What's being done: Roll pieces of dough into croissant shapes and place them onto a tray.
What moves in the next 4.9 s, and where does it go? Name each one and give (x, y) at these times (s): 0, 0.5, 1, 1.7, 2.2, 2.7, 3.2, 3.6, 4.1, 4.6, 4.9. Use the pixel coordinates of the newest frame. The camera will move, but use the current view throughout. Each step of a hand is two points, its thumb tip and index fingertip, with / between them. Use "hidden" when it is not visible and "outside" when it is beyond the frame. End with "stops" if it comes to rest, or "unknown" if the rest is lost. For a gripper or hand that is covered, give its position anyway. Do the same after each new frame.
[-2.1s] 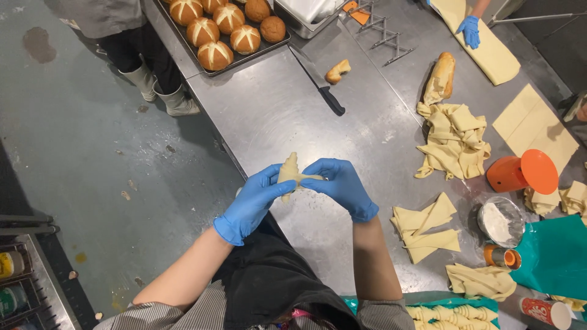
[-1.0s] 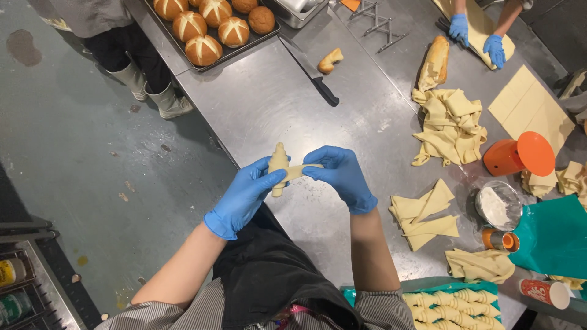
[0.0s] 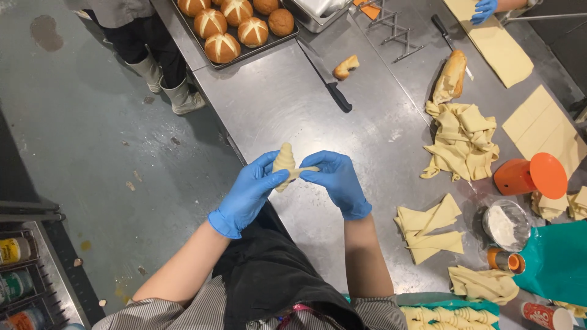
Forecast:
rolled dough croissant: (284, 166) (278, 165) (288, 174) (355, 257) outside outside outside outside stops
croissant dough piece: (437, 244) (437, 244) (437, 244) (437, 244) (437, 244) (437, 244) (437, 244) (437, 244) (418, 254) (436, 229) (354, 220)
left hand: (284, 173)/(289, 158) (278, 172)/(283, 158) (285, 171)/(296, 162) (372, 246)/(360, 266) (344, 231)/(331, 250) (342, 239)/(329, 255) (338, 240)/(326, 259) (340, 247)/(327, 263) (343, 246)/(329, 260) (339, 240)/(331, 253) (347, 221)/(352, 228)
right hand: (304, 174)/(304, 163) (296, 174)/(293, 164) (312, 178)/(307, 172) (382, 274)/(380, 252) outside outside outside (438, 282)/(445, 279) (436, 249)/(442, 251) (436, 233)/(433, 230) (350, 242)/(347, 240)

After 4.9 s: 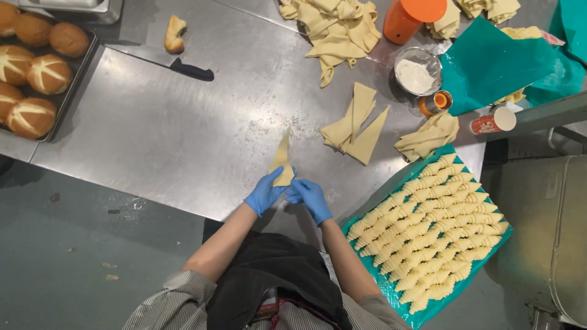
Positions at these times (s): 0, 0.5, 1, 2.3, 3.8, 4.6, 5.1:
croissant dough piece: (283, 165) (265, 199) (264, 201) (261, 169) (268, 176) (258, 182) (255, 181)
left hand: (280, 169)/(291, 168) (275, 213)/(273, 202) (275, 212)/(268, 204) (277, 212)/(275, 216) (287, 215)/(285, 222) (259, 222)/(251, 215) (261, 212)/(260, 210)
right hand: (295, 184)/(293, 182) (266, 201)/(260, 201) (262, 201)/(258, 200) (248, 111)/(247, 114) (256, 94)/(260, 82) (271, 215)/(272, 203) (269, 209)/(268, 204)

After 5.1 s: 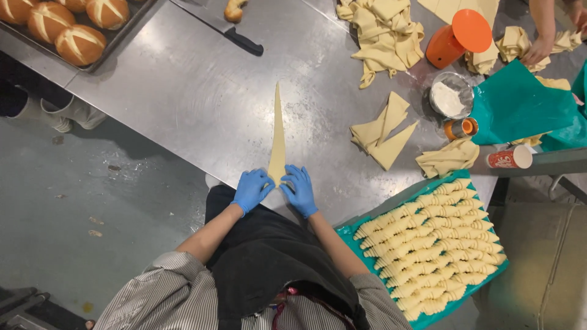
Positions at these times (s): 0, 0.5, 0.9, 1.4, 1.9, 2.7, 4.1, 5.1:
croissant dough piece: (277, 153) (278, 148) (278, 150) (279, 148) (279, 147) (280, 144) (281, 137) (294, 166)
left hand: (273, 186)/(272, 185) (275, 185)/(274, 182) (267, 183)/(267, 180) (273, 181)/(270, 178) (270, 180)/(269, 176) (274, 191)/(278, 175) (282, 161)/(287, 153) (291, 164)/(296, 156)
right hand: (281, 185)/(281, 180) (280, 185)/(284, 176) (283, 185)/(283, 178) (279, 180)/(283, 175) (286, 181)/(288, 176) (283, 186)/(284, 172) (297, 168)/(299, 154) (312, 166)/(315, 171)

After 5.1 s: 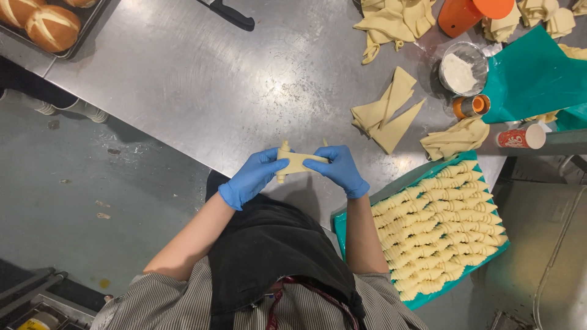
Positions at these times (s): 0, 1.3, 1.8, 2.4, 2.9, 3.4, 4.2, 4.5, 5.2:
croissant dough piece: (288, 162) (289, 174) (287, 173) (289, 173) (289, 170) (295, 171) (296, 166) (304, 165) (324, 162)
left hand: (284, 161)/(290, 151) (286, 171)/(292, 154) (287, 169)/(293, 157) (285, 170)/(295, 158) (285, 169)/(294, 158) (288, 168)/(299, 158) (294, 170)/(299, 156) (301, 168)/(308, 154) (320, 166)/(327, 152)
right hand: (307, 162)/(311, 166) (313, 174)/(316, 171) (309, 174)/(310, 167) (311, 176)/(312, 166) (311, 172)/(312, 160) (313, 172)/(315, 162) (314, 173)/(314, 161) (323, 172)/(324, 162) (335, 170)/(337, 163)

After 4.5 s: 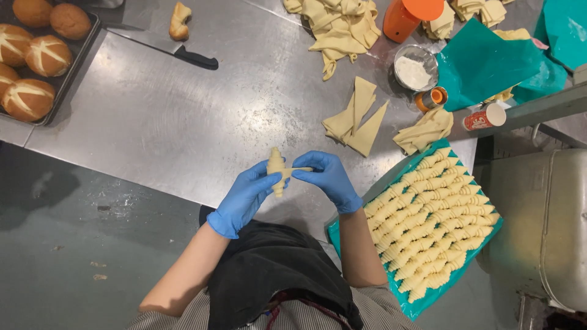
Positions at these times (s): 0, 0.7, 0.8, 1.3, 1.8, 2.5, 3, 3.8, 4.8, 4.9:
croissant dough piece: (276, 171) (292, 166) (291, 164) (305, 157) (360, 187) (399, 272) (431, 275) (430, 296) stops
left hand: (276, 175)/(282, 160) (293, 170)/(299, 155) (291, 166)/(296, 154) (301, 156)/(309, 149) (358, 173)/(372, 182) (340, 206)/(337, 213) (315, 192)/(312, 203) (316, 205)/(310, 216) (296, 189)/(286, 192) (296, 188)/(287, 191)
right hand: (298, 175)/(298, 166) (309, 170)/(310, 164) (311, 169)/(311, 161) (321, 161)/(320, 155) (364, 197)/(369, 176) (399, 271)/(407, 270) (429, 273)/(442, 279) (418, 252)/(428, 252) (369, 123)/(379, 123) (370, 118)/(379, 118)

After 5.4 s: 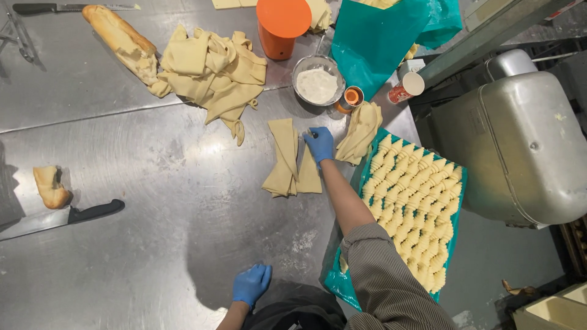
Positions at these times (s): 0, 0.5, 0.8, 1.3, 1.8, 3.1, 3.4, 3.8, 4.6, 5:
flat dough triangle: (309, 172) (307, 194) (317, 243) outside outside outside (242, 324) (229, 295) (229, 268) (229, 270)
left hand: (270, 268)/(263, 274) (268, 272)/(261, 278) (265, 262)/(259, 266) (287, 321)/(302, 305) (280, 319)/(286, 302) (273, 300)/(269, 285) (269, 296)/(269, 285) (272, 291)/(272, 283) (280, 278)/(282, 277) (283, 276)/(284, 278)
right hand: (304, 134)/(312, 129) (316, 194)/(314, 187) (317, 244)/(315, 235) (301, 260)/(294, 244) (281, 295)/(263, 304) (251, 303)/(241, 285) (234, 275)/(227, 268) (202, 215)/(202, 214) (191, 193)/(191, 198) (182, 197)/(178, 193)

